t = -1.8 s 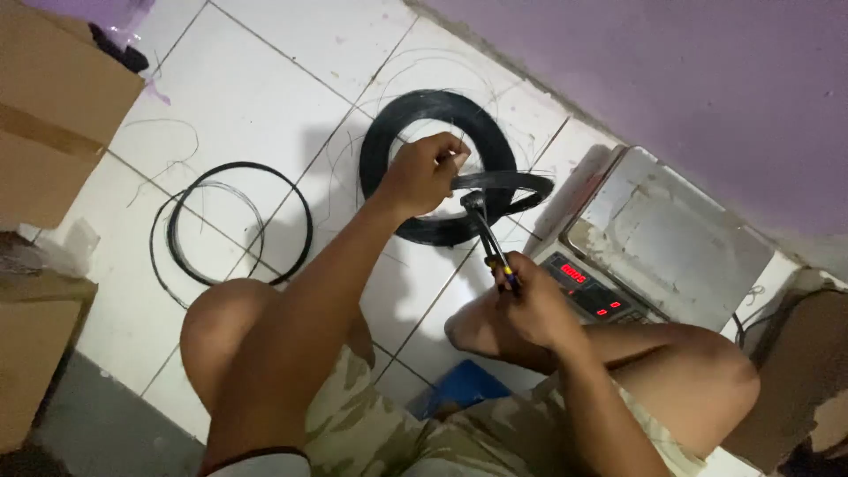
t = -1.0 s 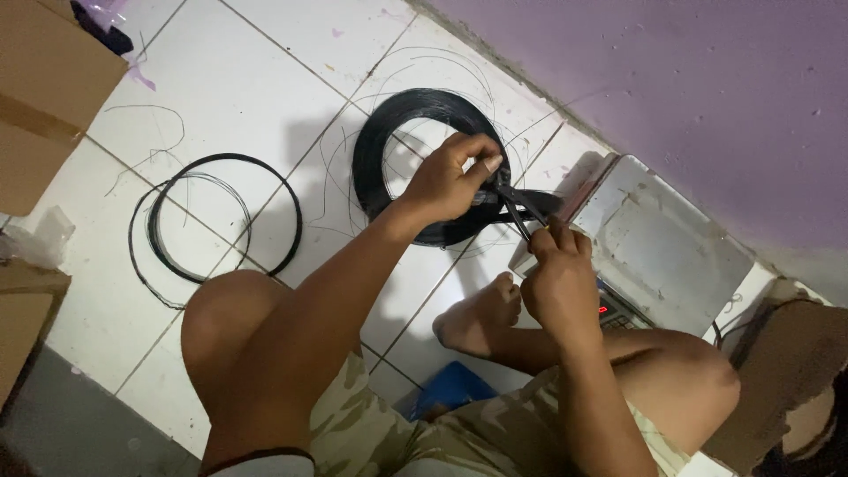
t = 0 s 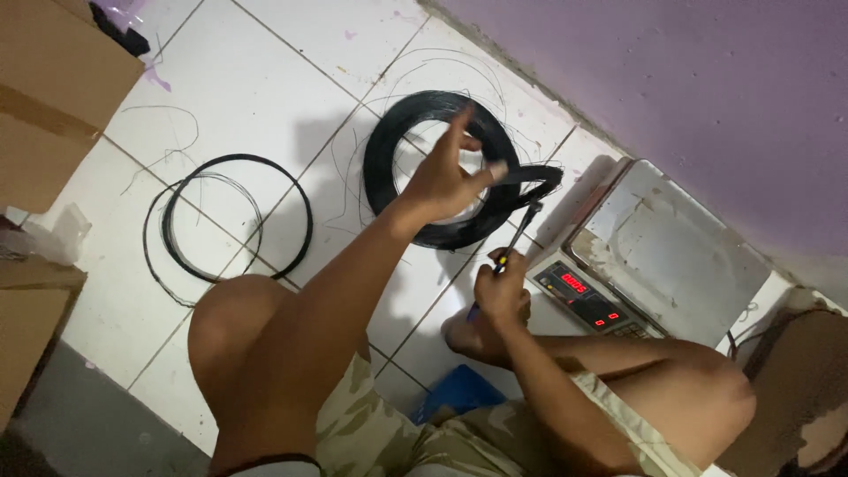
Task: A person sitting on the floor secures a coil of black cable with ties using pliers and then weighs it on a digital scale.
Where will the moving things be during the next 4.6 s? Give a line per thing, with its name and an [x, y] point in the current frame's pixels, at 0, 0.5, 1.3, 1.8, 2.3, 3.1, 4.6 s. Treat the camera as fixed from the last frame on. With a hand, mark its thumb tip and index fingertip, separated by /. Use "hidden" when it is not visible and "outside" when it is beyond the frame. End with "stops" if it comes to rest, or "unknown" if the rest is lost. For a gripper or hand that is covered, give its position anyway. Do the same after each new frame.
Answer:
blue-handled pliers: [506, 257] [465, 261] stops
slim tied coil of black wire: [480, 192] [465, 202] [468, 208] [448, 209] [448, 207] [455, 187] [444, 209]
left hand: [501, 173]/[469, 113] [483, 194]/[494, 186] [481, 209]/[488, 197] [473, 207]/[483, 188] [439, 196]/[440, 169] [426, 169]/[430, 153] [442, 203]/[439, 187]
right hand: [490, 268]/[493, 259] [476, 247]/[481, 242] [487, 204]/[491, 200] [490, 196]/[484, 190] [497, 193]/[494, 193] [506, 185]/[520, 188] [506, 207]/[502, 192]

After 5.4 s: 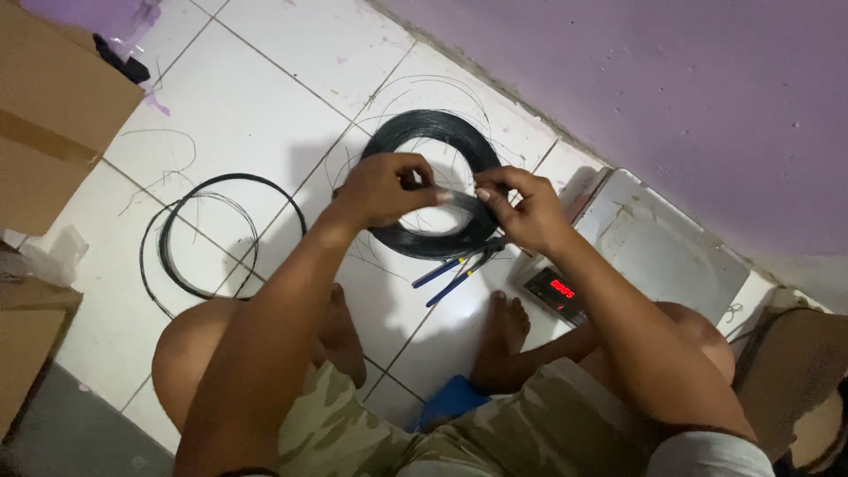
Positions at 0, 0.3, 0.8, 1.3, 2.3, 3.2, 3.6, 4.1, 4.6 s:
slim tied coil of black wire: [437, 216] [435, 206] [431, 220] [427, 221] [425, 222] [423, 230] [420, 225] stops
left hand: [448, 200]/[435, 191] [421, 177]/[410, 181] [439, 193]/[432, 210] [433, 189]/[425, 214] [423, 213]/[428, 204] [450, 221]/[442, 202] [427, 213]/[424, 199] [435, 216]/[435, 208] [434, 228]/[435, 216]
right hand: [480, 190]/[476, 178] [490, 183]/[490, 183] [464, 196]/[463, 199] [469, 216]/[473, 206] [453, 247]/[434, 179] [445, 188]/[444, 185] [460, 198]/[451, 170] [453, 231]/[446, 221] [441, 236]/[435, 213]

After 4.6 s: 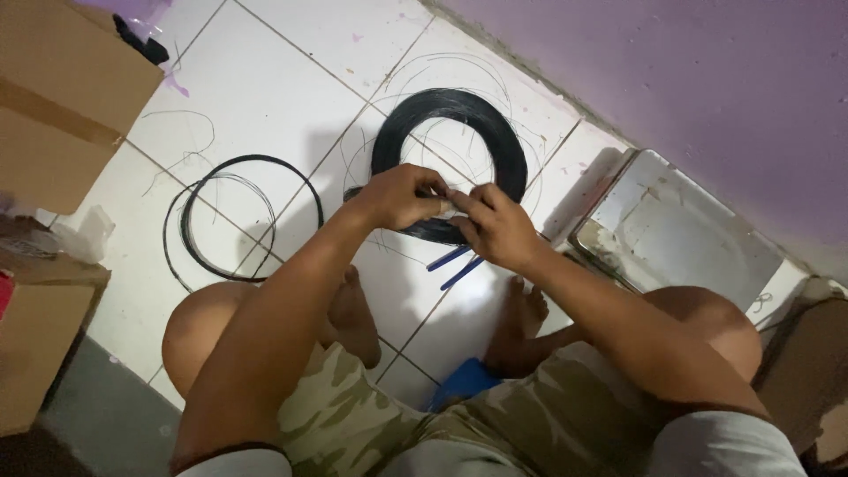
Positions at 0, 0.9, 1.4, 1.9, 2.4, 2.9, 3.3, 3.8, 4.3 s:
slim tied coil of black wire: [432, 211] [436, 211] [436, 212] [432, 195] [437, 204] [460, 181] [472, 205] [477, 212] [476, 202]
left hand: [449, 209]/[450, 198] [448, 187]/[449, 193] [445, 202]/[451, 189] [442, 180]/[429, 164] [480, 203]/[464, 182] [440, 157]/[425, 171] [503, 191]/[486, 186] [504, 196]/[489, 207] [453, 181]/[424, 202]
right hand: [457, 219]/[451, 194] [454, 200]/[456, 186] [458, 207]/[458, 196] [481, 195]/[488, 187] [464, 198]/[464, 173] [526, 174]/[540, 182] [498, 202]/[510, 174] [512, 204]/[522, 193] [543, 205]/[555, 194]

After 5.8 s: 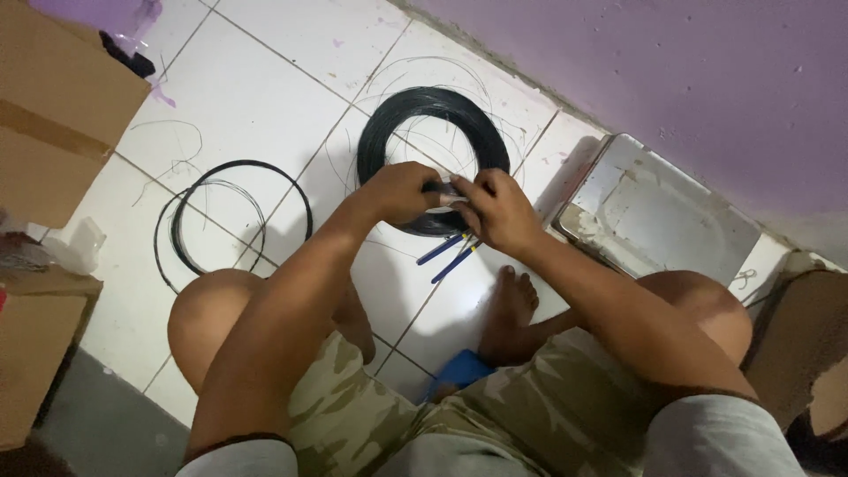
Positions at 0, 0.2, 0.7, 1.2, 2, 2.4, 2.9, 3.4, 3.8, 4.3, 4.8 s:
slim tied coil of black wire: [441, 207] [440, 206] [441, 211] [446, 216] [443, 204] [443, 205] [440, 207] [445, 203] [478, 211] [578, 200] [666, 229]
left hand: [447, 197]/[443, 195] [454, 196]/[446, 199] [458, 206]/[456, 187] [451, 207]/[453, 173] [455, 186]/[449, 180] [460, 198]/[452, 175] [451, 197]/[445, 189] [459, 179]/[447, 199] [493, 192]/[483, 232] [574, 268]/[560, 260] [622, 295]/[613, 289]
right hand: [462, 204]/[455, 178] [462, 205]/[454, 187] [466, 176]/[466, 173] [460, 184]/[464, 167] [466, 197]/[463, 173] [461, 192]/[466, 182] [456, 190]/[453, 185] [464, 198]/[463, 198] [507, 203]/[503, 200] [589, 274]/[593, 269] [634, 310]/[640, 307]

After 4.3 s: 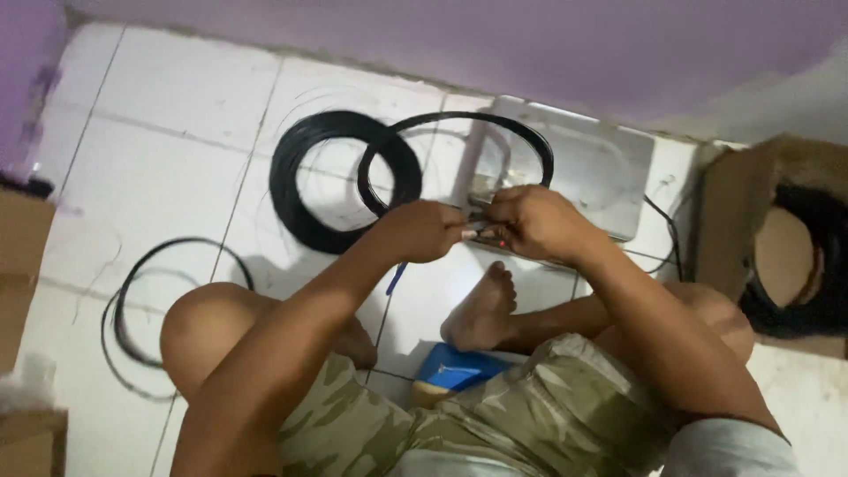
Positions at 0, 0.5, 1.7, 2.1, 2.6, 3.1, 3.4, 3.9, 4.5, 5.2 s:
slim tied coil of black wire: [456, 170] [569, 165] [579, 157] [571, 162] [568, 162] [565, 162] [567, 160] [565, 160] [575, 176] [659, 186]
left hand: [471, 232]/[466, 228] [547, 239]/[541, 237] [550, 219]/[546, 203] [535, 225]/[533, 206] [541, 252]/[540, 229] [535, 253]/[538, 231] [538, 245]/[531, 228] [527, 223]/[523, 206] [519, 225]/[485, 192] [549, 224]/[534, 185]
right hand: [491, 233]/[493, 226] [566, 249]/[571, 244] [578, 227]/[588, 208] [557, 236]/[568, 223] [550, 241]/[558, 232] [549, 242]/[555, 233] [560, 234]/[577, 223] [557, 234]/[580, 220] [583, 245]/[598, 228] [648, 260]/[677, 232]

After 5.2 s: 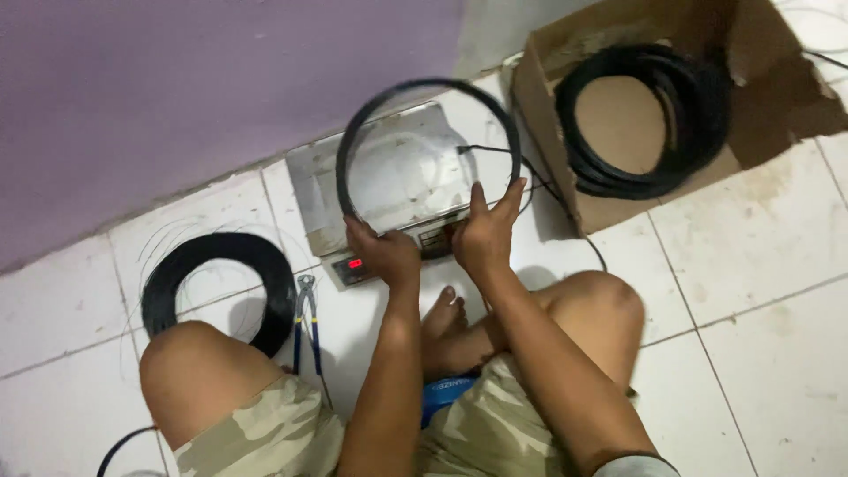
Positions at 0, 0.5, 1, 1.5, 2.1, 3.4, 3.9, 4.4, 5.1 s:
slim tied coil of black wire: [429, 160] [640, 89] [698, 90] [651, 104] [656, 83] hidden hidden hidden hidden
left hand: [384, 239]/[346, 218] [532, 152]/[504, 109] [644, 137]/[634, 84] [609, 179]/[597, 142] [593, 118]/[589, 94] [224, 346]/[197, 327] [253, 337]/[234, 331] [243, 341]/[225, 331] [201, 379]/[188, 361]
right hand: [473, 222]/[479, 184] [643, 184]/[669, 146] [673, 169]/[706, 144] [615, 177]/[625, 168] [591, 127]/[599, 104] [207, 326]/[182, 312] [251, 322]/[248, 318] [236, 318]/[236, 316] [256, 283]/[262, 282]

